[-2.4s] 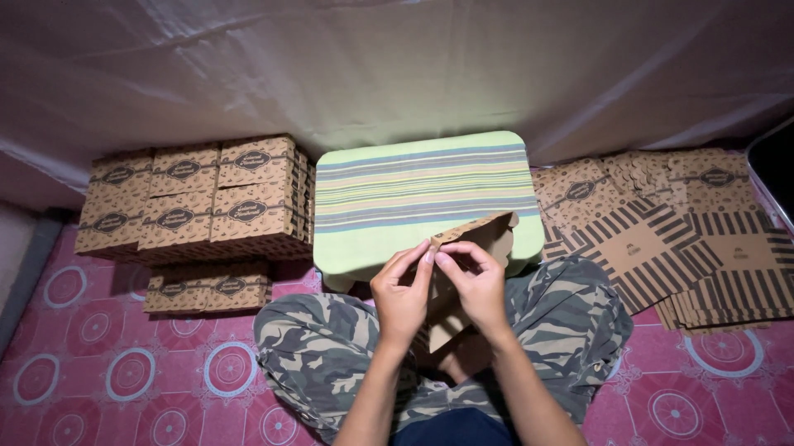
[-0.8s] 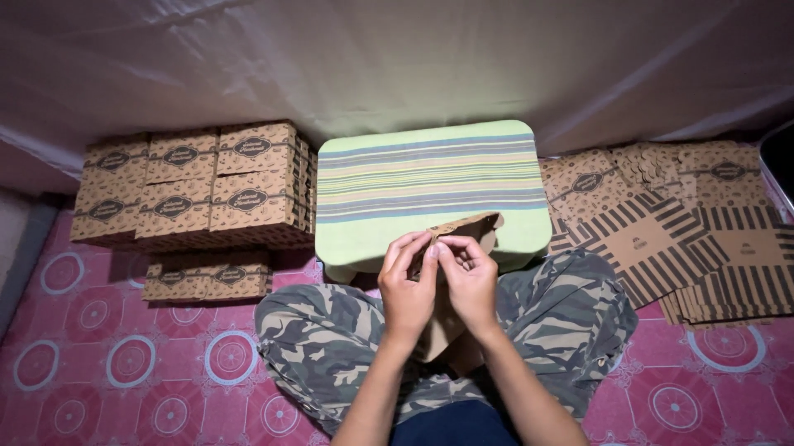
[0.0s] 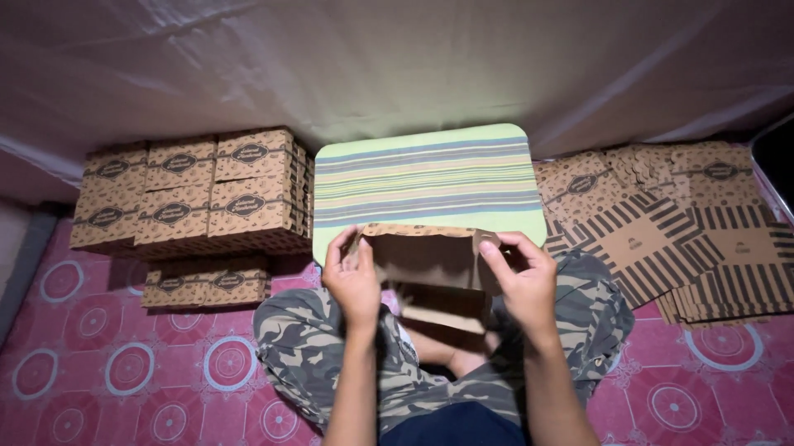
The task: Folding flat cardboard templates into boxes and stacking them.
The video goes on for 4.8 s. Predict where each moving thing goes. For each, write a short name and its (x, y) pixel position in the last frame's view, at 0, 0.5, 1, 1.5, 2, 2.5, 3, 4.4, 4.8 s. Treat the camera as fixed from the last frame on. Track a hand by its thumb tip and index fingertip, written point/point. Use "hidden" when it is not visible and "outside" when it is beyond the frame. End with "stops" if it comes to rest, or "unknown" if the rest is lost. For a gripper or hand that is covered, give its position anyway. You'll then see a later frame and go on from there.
brown printed cardboard box: (431, 275) (454, 271) (457, 267) (460, 262) (460, 263) (459, 264) (454, 272) (465, 312) (448, 287)
left hand: (366, 238)/(356, 224) (450, 243)/(451, 234) (466, 252)/(463, 242) (463, 251)/(464, 240) (461, 252)/(463, 243) (457, 252)/(462, 246) (446, 249)/(444, 239) (411, 276)/(406, 265) (388, 234)/(394, 225)
right hand: (483, 246)/(487, 241) (470, 246)/(469, 246) (472, 245)/(472, 241) (467, 250)/(469, 249) (467, 251)/(474, 247) (458, 252)/(464, 252) (468, 250)/(471, 246) (523, 251)/(524, 229) (503, 224)/(498, 215)

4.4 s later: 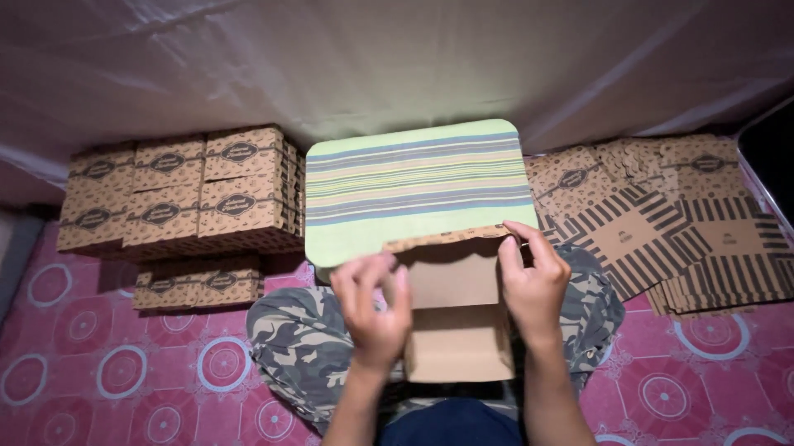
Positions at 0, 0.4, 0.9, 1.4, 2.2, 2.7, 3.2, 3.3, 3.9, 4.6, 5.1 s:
brown printed cardboard box: (454, 304) (438, 280) (416, 181) (420, 202) (421, 206) (422, 213) (386, 243) (379, 250) (258, 273) (149, 291) (160, 286)
left hand: (400, 270)/(394, 258) (376, 229)/(383, 220) (363, 153)/(364, 123) (381, 234)/(386, 214) (388, 239)/(389, 223) (394, 240)/(376, 219) (362, 270)/(318, 257) (382, 277)/(326, 270) (242, 288)/(240, 293) (134, 312)/(149, 326) (149, 305)/(164, 317)
right hand: (510, 242)/(511, 220) (491, 216)/(485, 207) (469, 142)/(454, 119) (465, 230)/(455, 206) (458, 239)/(459, 213) (458, 232)/(471, 216) (420, 265)/(436, 239) (408, 267)/(424, 240) (456, 256)/(473, 237) (527, 247)/(529, 238) (523, 247)/(527, 238)

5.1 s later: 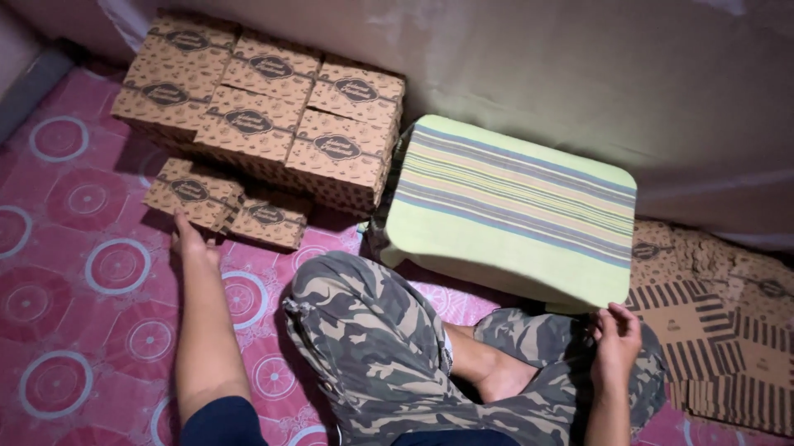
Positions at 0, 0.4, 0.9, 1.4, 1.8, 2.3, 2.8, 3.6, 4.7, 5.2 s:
brown printed cardboard box template: (666, 305) (666, 305) (666, 305) (666, 305) (652, 287) (654, 284) (659, 286) (667, 289) (727, 309) (551, 223)
left hand: (175, 212)/(181, 228) (179, 212)/(193, 221) (407, 217)/(409, 199) (505, 240)/(505, 229) (509, 239)/(510, 229) (509, 239)/(510, 229) (509, 239)/(509, 230) (515, 238)/(514, 227) (471, 221)/(508, 231) (470, 213)/(459, 179)
right hand: (606, 313)/(611, 305) (604, 317)/(609, 308) (645, 313)/(652, 308) (608, 292)/(633, 270) (596, 260)/(606, 229) (597, 238)/(596, 222) (619, 231)/(623, 229) (626, 253)/(627, 235) outside (627, 288)/(612, 270)

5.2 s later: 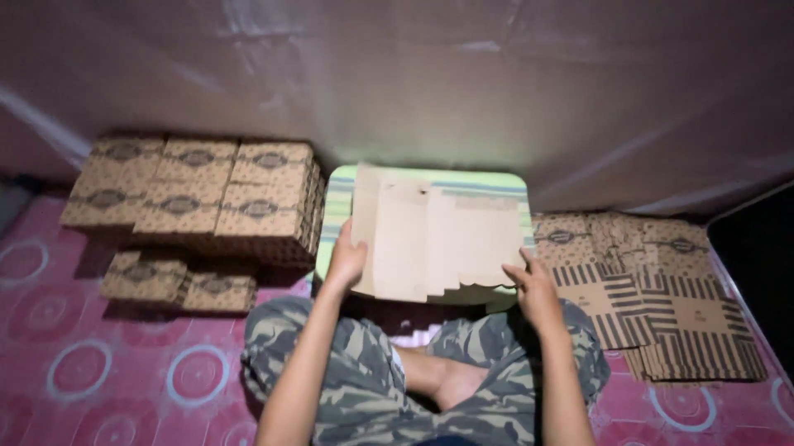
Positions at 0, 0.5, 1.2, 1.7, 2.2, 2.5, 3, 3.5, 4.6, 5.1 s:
brown printed cardboard box template: (434, 238) (447, 237) (445, 241) (448, 241) (475, 241) (472, 243) (473, 243) (475, 232) (434, 227) (438, 226)
left hand: (366, 244)/(354, 217) (415, 233)/(393, 214) (405, 232)/(376, 216) (373, 262)/(364, 238) (484, 261)/(465, 239) (465, 214)/(442, 194) (473, 262)/(447, 234) (438, 283)/(452, 255) (355, 255)/(355, 245) (363, 257)/(357, 243)
right hand: (521, 281)/(504, 267) (518, 284)/(501, 271) (521, 287)/(504, 270) (523, 288)/(503, 272) (519, 290)/(507, 276) (518, 289)/(504, 276) (519, 291)/(506, 277) (518, 287)/(504, 272) (410, 262)/(413, 245) (384, 262)/(402, 222)

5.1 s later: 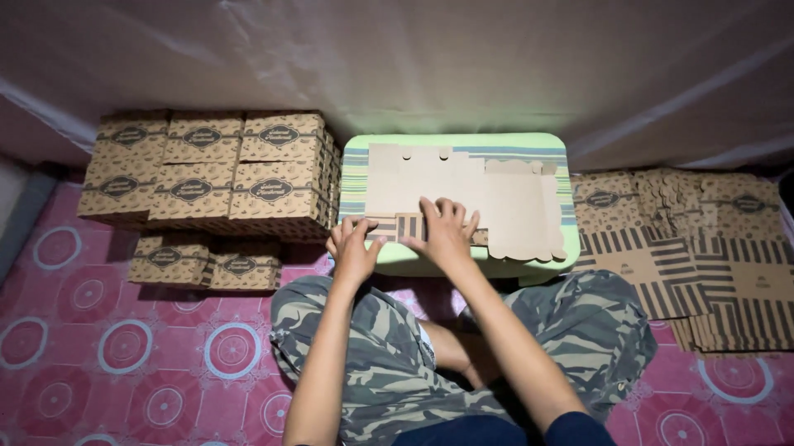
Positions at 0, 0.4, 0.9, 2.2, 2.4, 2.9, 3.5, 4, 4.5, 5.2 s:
brown printed cardboard box template: (462, 202) (459, 200) (463, 198) (463, 202) (463, 202) (453, 195) (462, 207) (459, 210) (457, 212) (453, 219)
left hand: (384, 240)/(377, 226) (373, 243)/(380, 233) (423, 235)/(387, 223) (487, 243)/(467, 213) (480, 245)/(457, 213) (439, 202)/(432, 136) (447, 209)/(439, 186) (421, 191)/(408, 180) (457, 205)/(452, 184) (477, 195)/(458, 188)
right hand: (406, 243)/(422, 201) (458, 242)/(471, 200) (499, 275)/(503, 219) (547, 246)/(547, 217) (553, 247)/(548, 215) (458, 190)/(455, 149) (456, 207)/(440, 183) (462, 205)/(455, 183) (468, 206)/(462, 187) (492, 216)/(498, 194)

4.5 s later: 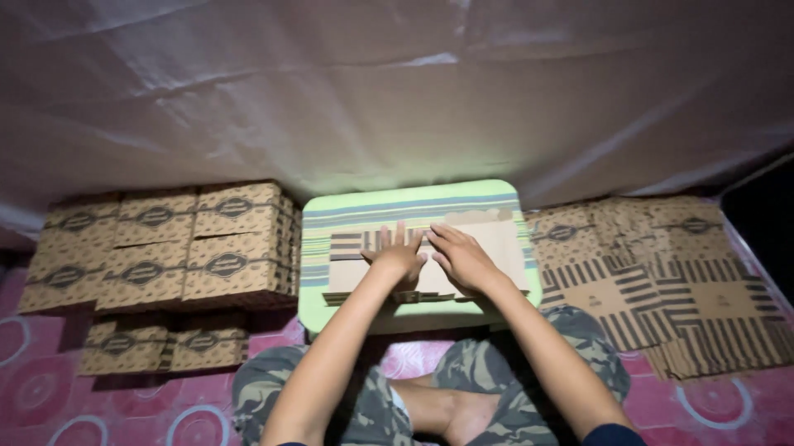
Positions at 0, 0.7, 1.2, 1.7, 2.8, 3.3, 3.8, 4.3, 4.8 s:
brown printed cardboard box template: (424, 260) (423, 266) (418, 267) (416, 267) (421, 221) (422, 278) (430, 299) (433, 282) (431, 271)
left hand: (423, 253)/(418, 231) (445, 238)/(426, 232) (424, 236)/(421, 238) (433, 241)/(421, 237) (350, 237)/(367, 219) (368, 323)/(361, 294) (412, 387)/(373, 321) (408, 387)/(409, 366) (405, 346)/(401, 340)
right hand: (433, 254)/(427, 235) (459, 261)/(463, 238) (471, 264)/(477, 232) (482, 251)/(481, 235) (506, 242)/(499, 241) (462, 345)/(488, 280) (482, 388)/(509, 312) (471, 391)/(453, 364) (473, 346)/(478, 327)

